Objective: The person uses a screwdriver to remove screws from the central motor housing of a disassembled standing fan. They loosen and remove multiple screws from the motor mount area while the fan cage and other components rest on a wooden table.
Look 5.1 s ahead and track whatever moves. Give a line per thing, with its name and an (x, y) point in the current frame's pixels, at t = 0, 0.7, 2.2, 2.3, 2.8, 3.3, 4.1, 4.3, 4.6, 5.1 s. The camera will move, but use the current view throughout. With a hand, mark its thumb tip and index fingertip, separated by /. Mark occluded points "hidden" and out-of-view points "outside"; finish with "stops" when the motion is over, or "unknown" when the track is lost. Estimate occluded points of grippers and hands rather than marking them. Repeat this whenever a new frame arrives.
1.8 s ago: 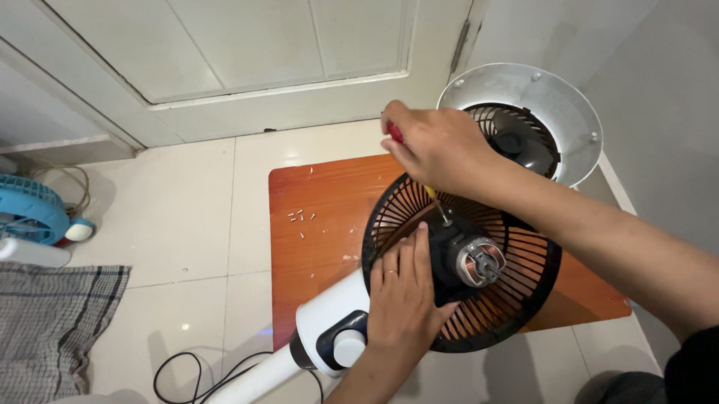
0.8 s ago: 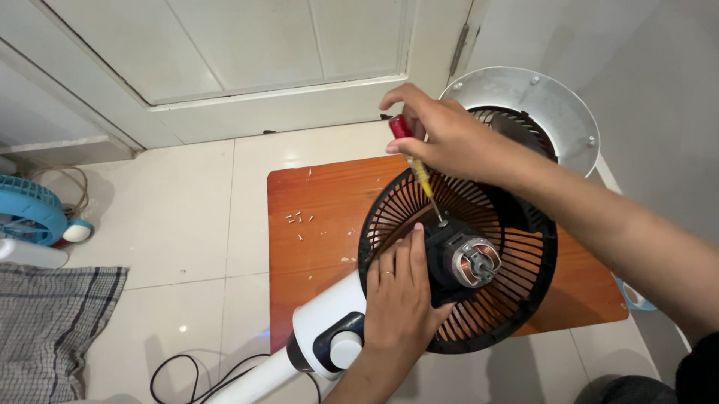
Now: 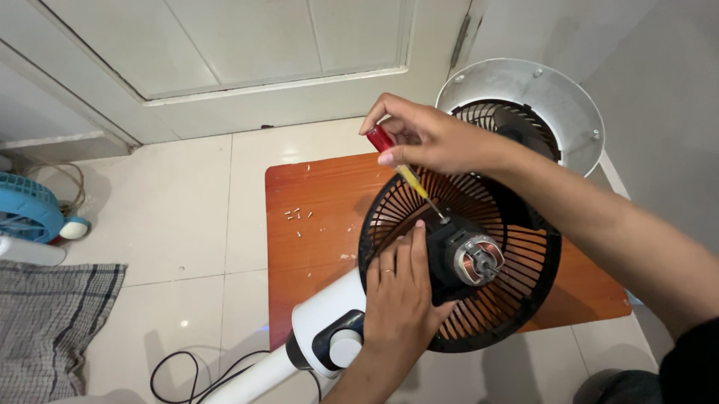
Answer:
red and yellow screwdriver: (406, 173) hidden (403, 173) (404, 172) (409, 172) (412, 170) (410, 173) (413, 168) (418, 164) (403, 176)
right hand: (379, 163)/(368, 135) (379, 167)/(372, 129) (388, 155)/(380, 111) (398, 156)/(382, 111) (379, 158)/(378, 130) (387, 154)/(369, 130) (378, 155)/(376, 125) (387, 149)/(375, 128) (393, 144)/(379, 131) (372, 157)/(379, 126)

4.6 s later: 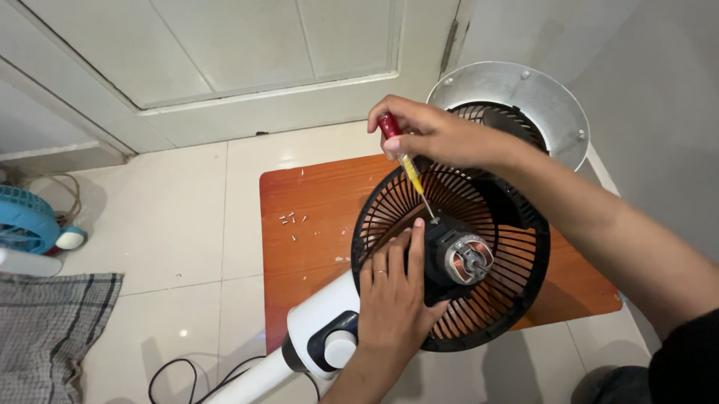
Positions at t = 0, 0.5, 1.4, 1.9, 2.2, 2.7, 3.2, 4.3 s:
red and yellow screwdriver: (408, 165) (393, 177) hidden hidden (403, 176) (399, 173) (405, 165) (403, 171)
right hand: (383, 146)/(370, 134) (363, 159)/(369, 128) (377, 146)/(375, 120) (372, 153)/(368, 122) (373, 157)/(362, 131) (364, 156)/(368, 127) (370, 142)/(384, 113) (374, 145)/(361, 127)

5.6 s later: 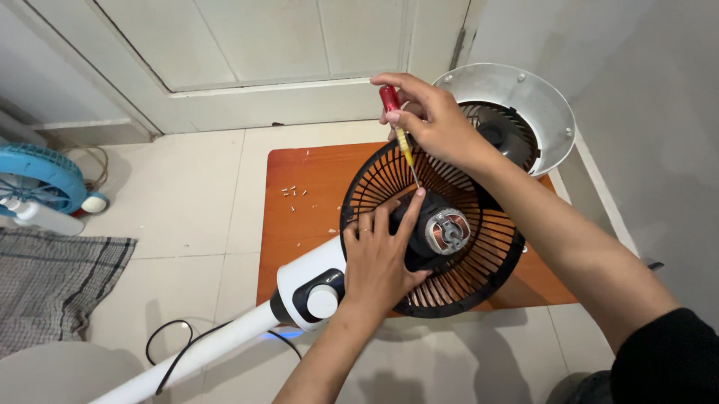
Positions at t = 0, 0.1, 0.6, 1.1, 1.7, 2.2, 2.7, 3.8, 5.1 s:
red and yellow screwdriver: (402, 138) (403, 140) (407, 146) (411, 150) (414, 145) (414, 146) (414, 142) (414, 136) (451, 165)
white standing fan with black cage: (411, 233) (411, 235) (412, 242) (418, 247) stops
silver wide-head screw: (421, 191) (421, 193) (423, 202) (430, 207) (429, 200) (431, 204) (429, 196) (431, 195) (419, 177)
left hand: (426, 277)/(418, 191) (429, 280)/(412, 189) (438, 268)/(409, 185) (426, 207)/(433, 197) (430, 203)/(427, 203) (427, 205)/(433, 202) (432, 200)/(426, 204) (426, 196)/(430, 198) (414, 178)/(419, 176)
right hand: (389, 115)/(373, 81) (391, 117)/(375, 87) (393, 120)/(383, 86) (395, 124)/(385, 93) (394, 134)/(398, 92) (402, 127)/(388, 87) (400, 123)/(393, 74) (398, 122)/(392, 71) (427, 181)/(428, 168)

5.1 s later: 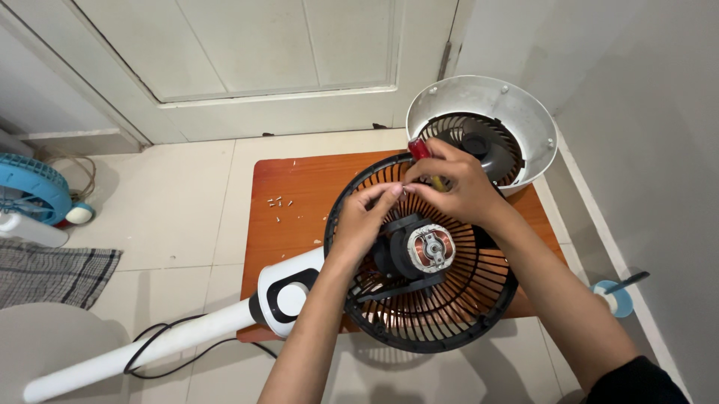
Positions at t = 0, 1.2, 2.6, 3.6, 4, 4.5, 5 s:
red and yellow screwdriver: (434, 176) (554, 225) (546, 243) (465, 233) stops
white standing fan with black cage: (400, 254) (394, 242) stops
silver wide-head screw: (403, 189) (516, 217) (520, 255) stops
left hand: (399, 190)/(404, 187) (415, 278)/(396, 199) (417, 273)/(393, 193) (380, 230)/(400, 195) (379, 234)/(399, 192) (374, 227)/(385, 186) (382, 234)/(393, 193)
right hand: (410, 192)/(412, 180) (525, 215)/(523, 213) (517, 242)/(515, 226) (452, 262)/(430, 198) stops

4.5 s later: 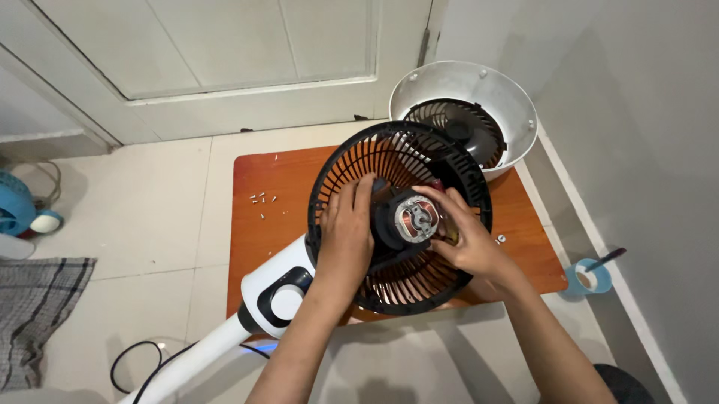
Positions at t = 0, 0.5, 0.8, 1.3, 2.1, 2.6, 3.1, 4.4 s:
red and yellow screwdriver: (447, 219) (449, 220) (448, 218) (451, 219) (452, 215) (454, 206) (449, 205) (536, 226)
left hand: (361, 219)/(369, 177) (369, 225)/(377, 184) (379, 220)/(378, 180) (365, 224)/(383, 205) (387, 219)/(388, 210) (387, 213)/(384, 203) (393, 217)/(386, 202) (363, 204)/(373, 170)
right hand: (437, 249)/(416, 191) (438, 246)/(414, 191) (436, 247)/(415, 191) (439, 245)/(416, 190) (447, 242)/(425, 181) (419, 225)/(419, 209) (412, 218)/(414, 205) (505, 230)/(511, 227)

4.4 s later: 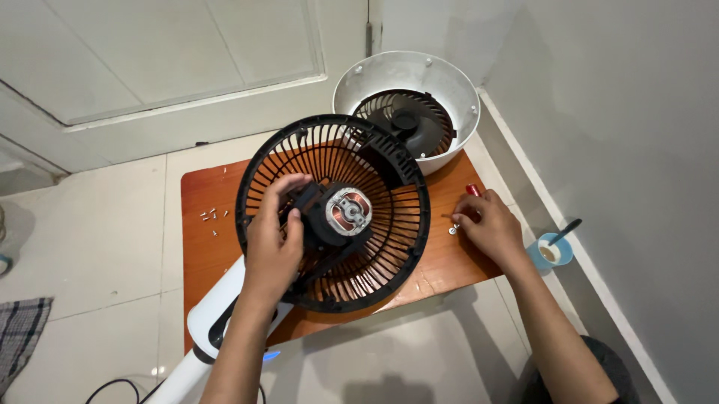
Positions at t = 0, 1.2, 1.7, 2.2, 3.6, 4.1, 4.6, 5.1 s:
red and yellow screwdriver: (483, 211) (396, 228) (394, 228) (394, 227) (401, 236) (400, 237) stops
left hand: (294, 210)/(299, 174) (338, 245)/(326, 191) (346, 246)/(332, 186) (346, 243)/(333, 184) (340, 252)/(344, 249) (343, 251)/(341, 249) (334, 250)/(342, 247) (338, 249)/(340, 239)
right hand: (455, 218)/(460, 215) (365, 237)/(371, 221) (366, 239)/(371, 223) (369, 242)/(372, 223) (371, 252)/(375, 239) stops

